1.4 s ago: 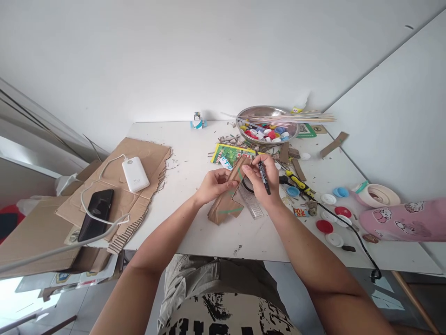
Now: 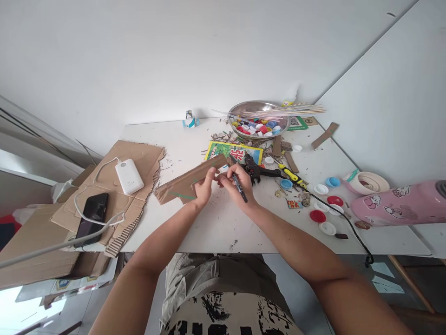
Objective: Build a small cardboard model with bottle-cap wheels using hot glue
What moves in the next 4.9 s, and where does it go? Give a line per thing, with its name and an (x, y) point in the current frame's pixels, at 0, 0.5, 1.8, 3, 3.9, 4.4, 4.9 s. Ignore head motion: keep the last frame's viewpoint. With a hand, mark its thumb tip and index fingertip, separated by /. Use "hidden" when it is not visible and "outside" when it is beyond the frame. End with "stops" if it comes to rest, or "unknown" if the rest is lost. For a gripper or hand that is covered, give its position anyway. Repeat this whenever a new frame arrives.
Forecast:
brown cardboard piece: (188, 181) (175, 168) (184, 149) (203, 152) (182, 144) (186, 144) (185, 142)
black marker pen: (239, 186) (225, 196) (217, 196) stops
black scissors: (233, 163) (233, 163) (235, 169) (221, 187) (226, 176) (224, 187) (223, 189)
left hand: (213, 164)/(211, 173) (196, 159)/(191, 161) (202, 159)/(195, 159) (219, 157)/(211, 163) (204, 148)/(196, 154) stops
right hand: (212, 174)/(228, 179) (231, 190)/(218, 191) (236, 161)/(239, 166) (210, 191)/(218, 179) (215, 183)/(229, 174) (215, 189)/(224, 183) (211, 187)/(229, 187)

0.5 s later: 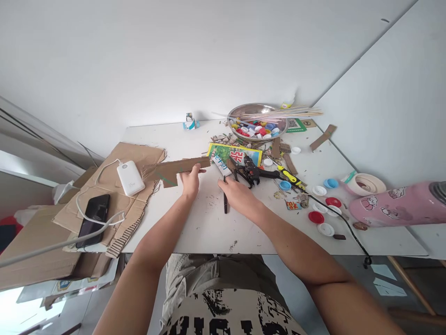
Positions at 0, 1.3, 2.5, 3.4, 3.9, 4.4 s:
brown cardboard piece: (176, 170) (185, 151) (203, 155) (183, 147) stops
black scissors: (240, 172) (235, 167) (222, 180) (227, 175) (226, 184) (226, 185)
left hand: (197, 161)/(191, 163) (202, 160)/(195, 161) (219, 160)/(212, 165) (204, 150)/(197, 156) stops
right hand: (231, 191)/(218, 192) (235, 163)/(239, 167) (211, 192)/(218, 181) (216, 185)/(229, 176) (215, 191)/(224, 184) (211, 188)/(229, 188)

